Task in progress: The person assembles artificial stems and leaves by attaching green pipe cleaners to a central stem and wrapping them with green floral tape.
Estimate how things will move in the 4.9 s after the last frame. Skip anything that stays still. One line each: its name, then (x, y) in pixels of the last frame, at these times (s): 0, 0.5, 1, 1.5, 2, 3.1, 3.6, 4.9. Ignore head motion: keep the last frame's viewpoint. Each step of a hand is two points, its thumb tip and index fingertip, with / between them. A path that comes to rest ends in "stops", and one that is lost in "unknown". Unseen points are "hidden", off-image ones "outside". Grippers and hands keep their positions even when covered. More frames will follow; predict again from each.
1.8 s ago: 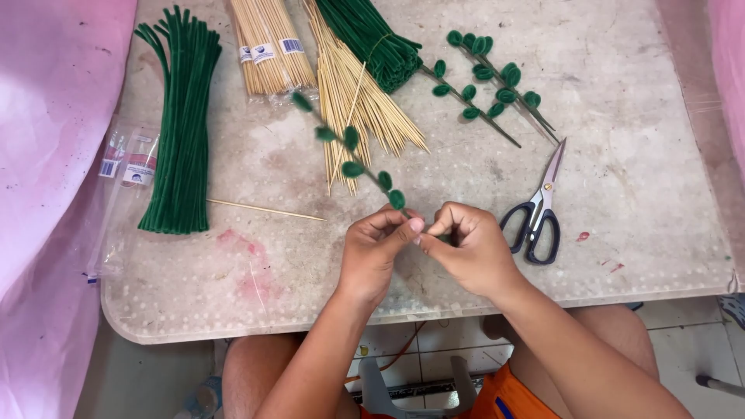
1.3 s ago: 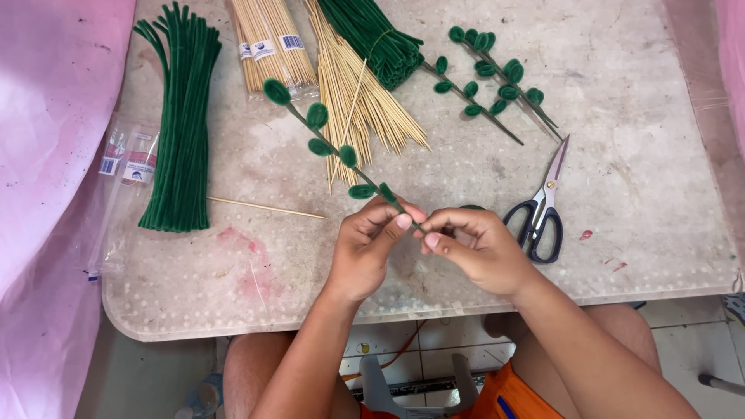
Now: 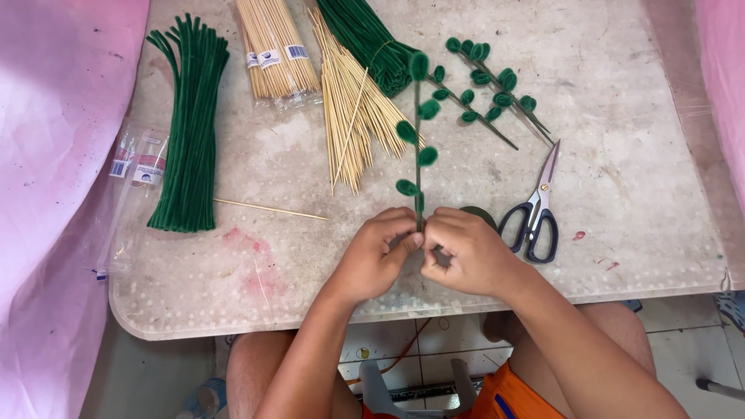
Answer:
green leafy stem: (418, 157) (431, 169) (351, 146) (360, 156) (338, 193) (390, 150) (445, 147) (426, 140)
left hand: (425, 233)/(427, 248) (420, 255)/(424, 265) (401, 214)/(405, 220) (419, 214)/(419, 219) (430, 216)/(433, 215) (440, 226)/(441, 223) (443, 234)/(438, 230) (430, 223)/(428, 228)
right hand: (425, 245)/(433, 255) (432, 270)/(439, 274) (414, 282)/(407, 269) (425, 224)/(420, 219) (438, 215)/(431, 233) (444, 209)/(446, 192) (433, 211)/(442, 217) (425, 212)/(427, 218)

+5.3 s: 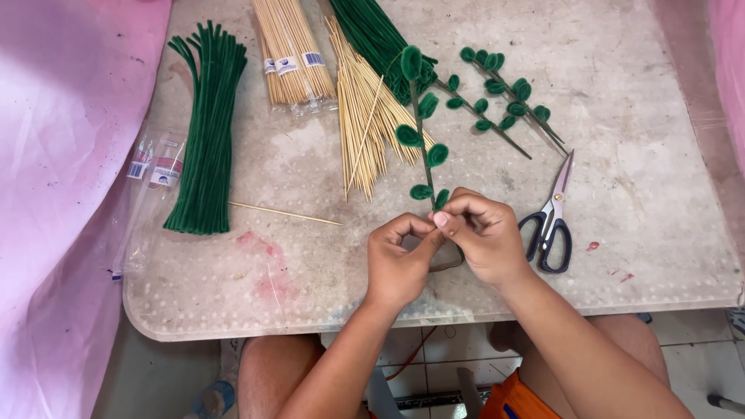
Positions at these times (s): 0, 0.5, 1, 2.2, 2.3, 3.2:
green leafy stem: (423, 142) (470, 118) (504, 108) (520, 104) stops
left hand: (448, 227)/(441, 232) (461, 243)/(450, 209) (429, 218)/(443, 215) (406, 229)/(434, 233) (389, 221)/(426, 245) (360, 153)/(344, 147)
right hand: (434, 215)/(436, 225) (473, 183)/(472, 185) (521, 153)/(531, 138) (411, 230)/(424, 229) (379, 254)/(359, 217) (406, 236)/(410, 192)

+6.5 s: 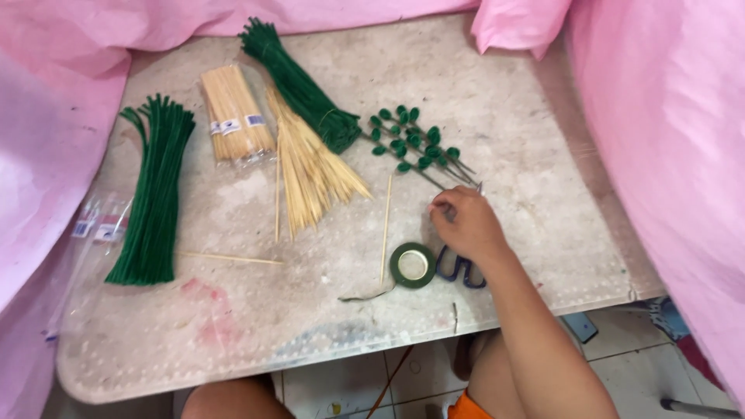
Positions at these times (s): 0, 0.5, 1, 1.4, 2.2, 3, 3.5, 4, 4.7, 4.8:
wooden skewer: (387, 228) (387, 228) (387, 228) (387, 228) (319, 144) (249, 269) stops
small bunch of green pipe cleaners: hidden hidden hidden hidden hidden hidden hidden (140, 175) (143, 144) (168, 151)
right hand: (434, 210)/(436, 206) (436, 207)/(438, 204) (405, 231)/(408, 227) (402, 233)/(405, 225) (424, 223)/(426, 217) (410, 235)/(412, 229) (405, 237)/(407, 230) stops

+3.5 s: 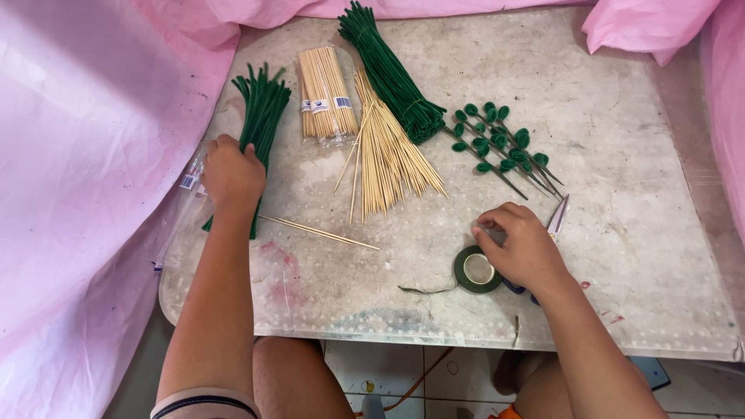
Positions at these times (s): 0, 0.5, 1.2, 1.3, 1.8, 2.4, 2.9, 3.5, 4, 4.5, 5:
small bunch of green pipe cleaners: hidden (237, 134) (250, 103) (272, 112) (468, 234) (471, 232) (437, 237) (412, 249) (406, 252) stops
green pipe cleaner: hidden hidden hidden hidden hidden hidden hidden (588, 178) (404, 236) (428, 234) (454, 240)
left hand: (247, 149)/(237, 151) (251, 153)/(225, 152) (245, 135)/(232, 132) (274, 147)/(260, 139) (457, 254)/(447, 259) (438, 250)/(428, 245) (415, 258)/(406, 270) (394, 265)/(369, 238) (389, 219)/(404, 231) (418, 222)/(431, 234) (451, 244)/(450, 258)
right hand: (476, 231)/(478, 225) (475, 232)/(478, 225) (475, 233)/(477, 226) (474, 233)/(476, 225) (475, 239)/(478, 182) (496, 210)/(459, 218) (505, 188)/(498, 226) (642, 162)/(603, 196) (493, 218)/(474, 237) (457, 261)/(449, 256) (477, 217)/(465, 211)

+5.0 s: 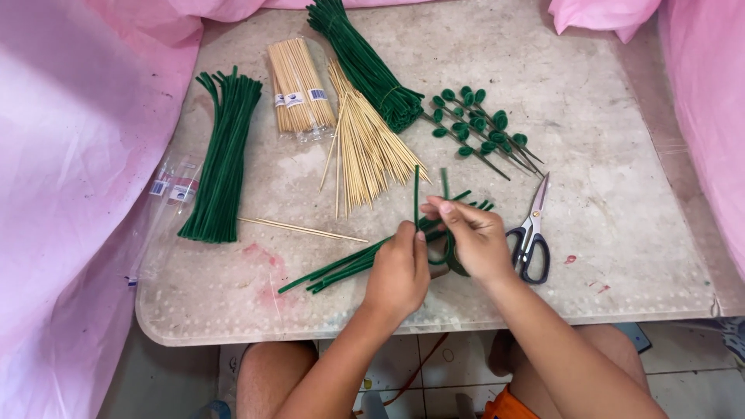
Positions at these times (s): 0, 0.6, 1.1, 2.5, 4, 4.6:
dark-handled scissors: (531, 229) (531, 229) (531, 229) (531, 229) (475, 311) (420, 330)
green pipe cleaner: (421, 230) (421, 215) (401, 227) (412, 260) (375, 218) (372, 220)
left hand: (419, 235)/(419, 249) (435, 257)/(430, 251) (412, 220)/(422, 212) (413, 220)/(415, 224) (368, 176)/(379, 175) (368, 179)/(378, 178)
right hand: (441, 206)/(430, 201) (420, 217)/(411, 214) (421, 235)/(409, 231) (427, 257)/(427, 282) (463, 393)/(456, 290) (414, 405)/(407, 318)

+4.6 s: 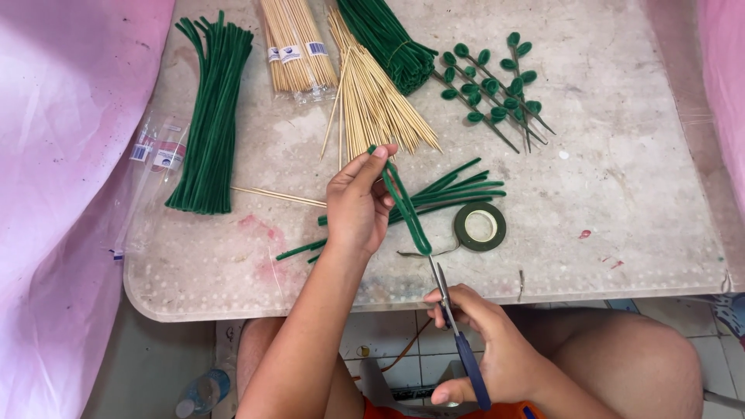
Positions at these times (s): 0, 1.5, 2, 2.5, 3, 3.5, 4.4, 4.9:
dark-handled scissors: (453, 326) (633, 238) (598, 232) (513, 221) (528, 211) (535, 197) stops
green pipe cleaner: (403, 203) (506, 252) (638, 235) stops
pair of green pipe cleaners: (362, 220) (362, 220) (409, 206) (375, 193) (413, 229) (466, 248) (458, 286) (450, 282)
left hand: (383, 150)/(393, 149) (504, 194)/(498, 201) (473, 192)/(469, 175) (400, 178)/(398, 171) (421, 207)/(432, 212) (466, 237)/(473, 241) (489, 220)/(501, 238) (478, 232)/(487, 246)
right hand: (436, 398)/(425, 303) (582, 249)/(593, 229) (549, 248)/(560, 227) (486, 231)/(493, 208) (524, 237)/(533, 216) (513, 192)/(499, 189) (496, 205)/(484, 199) (481, 215)/(476, 201)

